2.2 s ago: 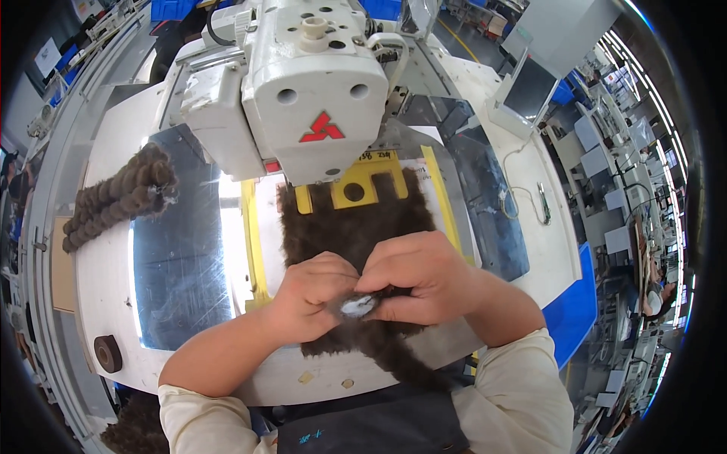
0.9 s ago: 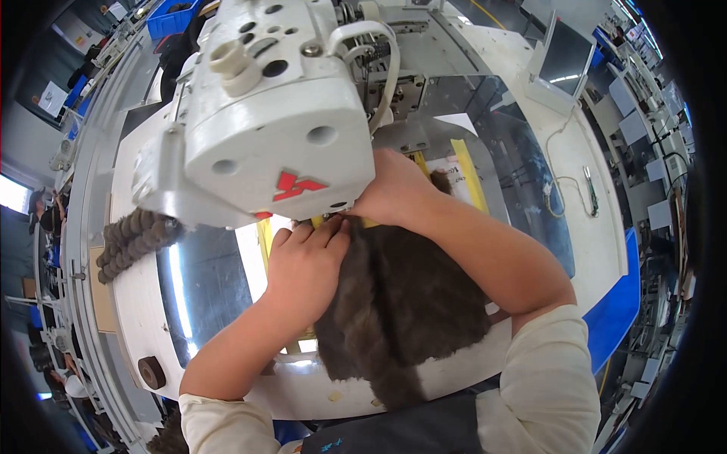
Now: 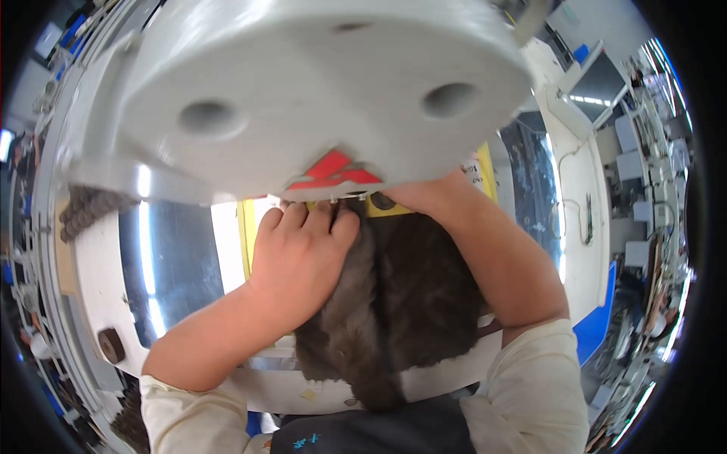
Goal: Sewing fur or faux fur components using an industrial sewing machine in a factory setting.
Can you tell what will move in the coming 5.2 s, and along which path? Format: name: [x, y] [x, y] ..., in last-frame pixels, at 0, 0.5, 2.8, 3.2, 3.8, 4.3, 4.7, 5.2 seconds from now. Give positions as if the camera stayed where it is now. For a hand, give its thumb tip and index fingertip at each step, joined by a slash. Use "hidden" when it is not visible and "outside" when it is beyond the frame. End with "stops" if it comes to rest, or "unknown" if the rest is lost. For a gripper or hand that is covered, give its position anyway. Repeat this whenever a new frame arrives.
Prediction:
braided brown fur strip: [357, 318] [359, 315] [350, 309] [350, 311] [357, 315] [357, 318] [352, 319] [353, 300]
right hand: [365, 164]/[371, 156] [379, 204]/[367, 184] [378, 214]/[354, 203] [373, 214]/[349, 204] [386, 216]/[364, 205] [386, 213]/[364, 203] [377, 199]/[356, 192] [377, 179]/[352, 174]

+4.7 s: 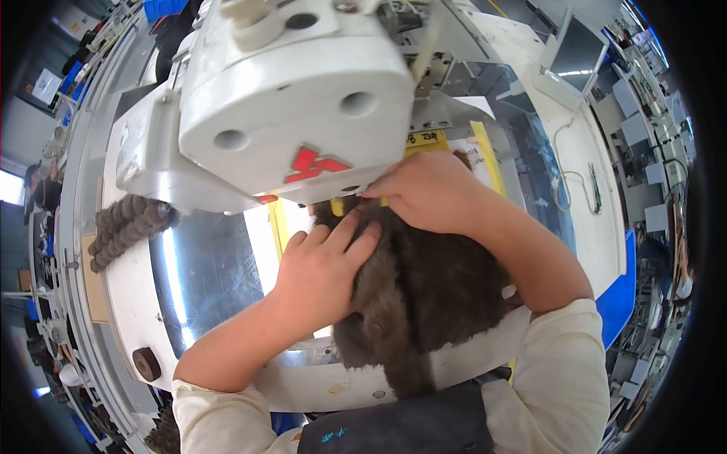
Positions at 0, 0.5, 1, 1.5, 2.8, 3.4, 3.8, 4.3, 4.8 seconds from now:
braided brown fur strip: [384, 306] [383, 289] [371, 292] [367, 298] [365, 315] [369, 307] [384, 310] [281, 348] [292, 361]
left hand: [342, 282]/[373, 227] [347, 271]/[371, 207] [333, 267]/[350, 204] [320, 248]/[329, 188] [322, 266]/[339, 202] [328, 274]/[342, 203] [384, 358]/[416, 331] [306, 390]/[267, 376] [309, 414]/[289, 420]
right hand: [393, 194]/[374, 191] [390, 176]/[367, 176] [379, 176]/[361, 173] [385, 223]/[354, 206] [386, 246]/[364, 232] [389, 250]/[359, 228] [395, 257]/[360, 225] [401, 261]/[373, 228] [300, 350]/[319, 365]

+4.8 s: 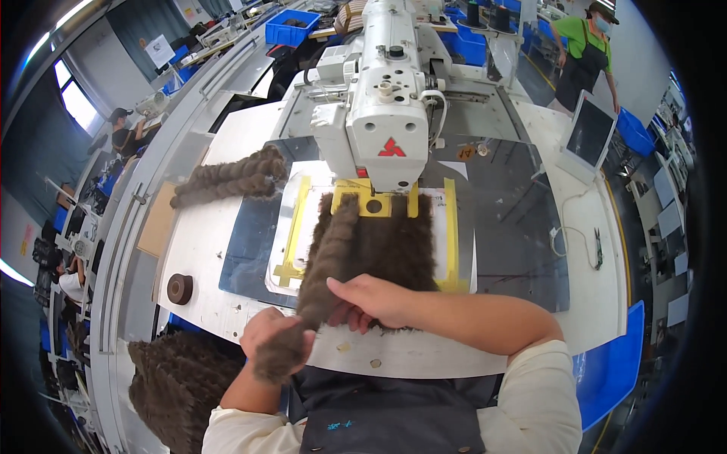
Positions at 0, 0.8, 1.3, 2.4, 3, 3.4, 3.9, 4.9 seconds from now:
braided brown fur strip: [319, 284] [346, 300] [356, 294] [352, 235] [362, 238] [359, 242] [355, 239] [359, 246]
left hand: [311, 329]/[296, 318] [354, 265]/[357, 253] [343, 257]/[349, 245] [416, 293]/[414, 271] [397, 291]/[397, 284] [401, 304]/[399, 294] [407, 294]/[407, 286] [401, 309]/[400, 304]
right hand: [328, 280]/[331, 312] [338, 330]/[353, 346] [364, 374]/[394, 378] [434, 286]/[454, 280] [438, 297]/[444, 288] [432, 299]/[439, 290] [432, 294]/[441, 292] [438, 304]/[444, 296]

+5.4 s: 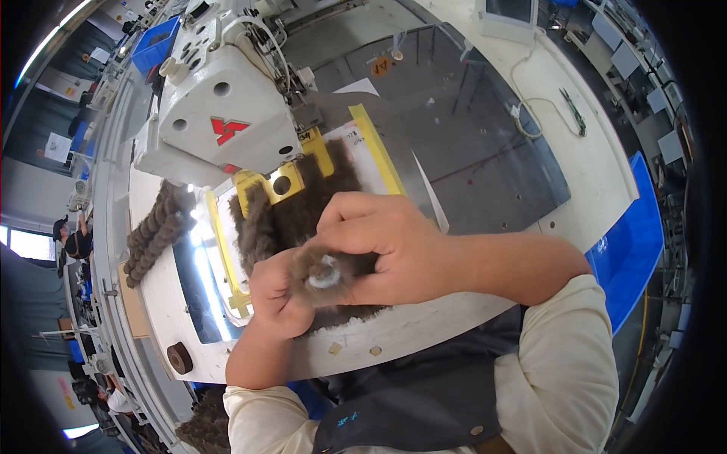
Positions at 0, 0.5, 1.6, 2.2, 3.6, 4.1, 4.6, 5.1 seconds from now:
braided brown fur strip: [260, 244] [334, 238] [323, 260] [319, 267] [339, 259] [341, 253] [334, 257] [332, 262]
left hand: [304, 276]/[316, 261] [347, 255]/[324, 221] [304, 206]/[310, 188] [303, 207]/[306, 197] [321, 204]/[316, 191] [316, 208]/[313, 192] [315, 206]/[312, 197] [311, 212]/[310, 191]
right hand: [327, 299]/[309, 256] [346, 218]/[352, 195] [314, 167]/[330, 148] [318, 153]/[326, 146] [355, 175]/[343, 172] [346, 175]/[340, 172] [347, 176]/[340, 173] [348, 177]/[330, 169]

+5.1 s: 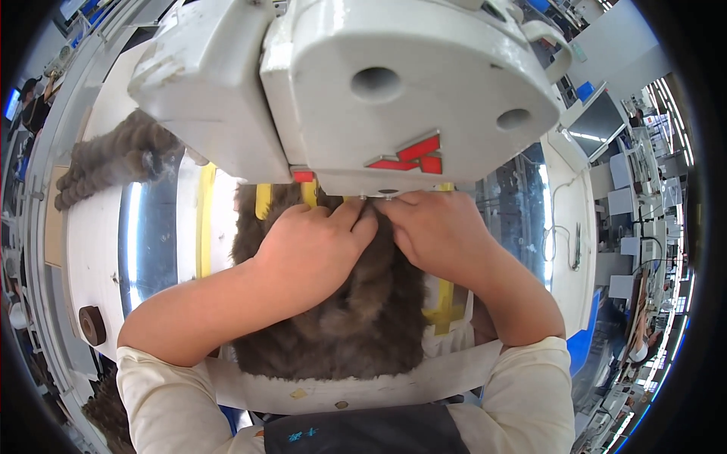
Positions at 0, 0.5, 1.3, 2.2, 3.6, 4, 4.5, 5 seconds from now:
braided brown fur strip: [346, 316] [348, 307] [346, 300] [330, 298] [351, 317] [355, 320] [326, 325] [389, 328]
left hand: [341, 247]/[352, 222] [345, 268]/[368, 236] [348, 264]/[367, 234] [328, 250]/[350, 219] [309, 268]/[335, 241] [312, 280]/[343, 249] outside [372, 386]/[351, 378]
right hand: [400, 228]/[383, 206] [405, 217]/[390, 203] [419, 190]/[408, 175] [405, 184]/[392, 168] [388, 243]/[363, 235] [395, 246]/[374, 241] [392, 247]/[368, 240] [419, 242]/[407, 235]

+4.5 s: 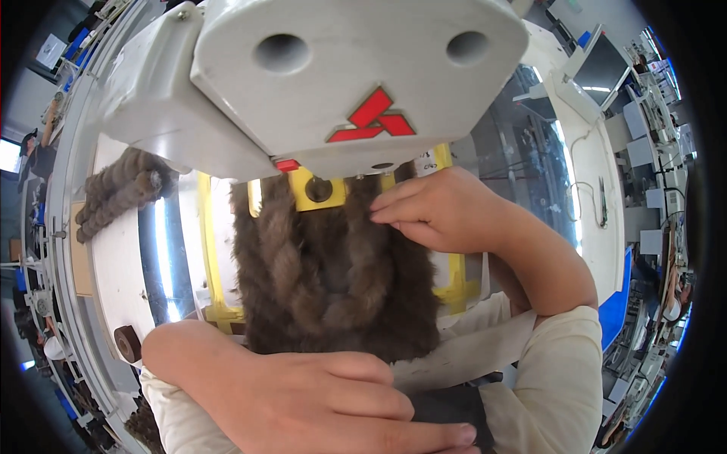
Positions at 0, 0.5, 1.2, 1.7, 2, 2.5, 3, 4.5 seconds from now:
braided brown fur strip: [334, 313] [399, 311] [424, 291] [582, 355] [632, 346] [589, 326] [564, 311] hidden
brown fur panel: [334, 267] [334, 267] [420, 256] [588, 304] [639, 348] [593, 327] [558, 303] hidden
left hand: outside/[443, 449] [385, 374]/[363, 367] [389, 304]/[393, 281] [382, 317]/[392, 293] [374, 293]/[382, 274] [355, 269]/[362, 248] [358, 268]/[349, 235] [344, 330]/[322, 304]
right hand: [406, 224]/[381, 220] [433, 216]/[420, 210] [465, 220]/[467, 206] [618, 317]/[624, 299] [660, 339]/[663, 331] [617, 317]/[617, 314] [552, 326]/[549, 328] unknown

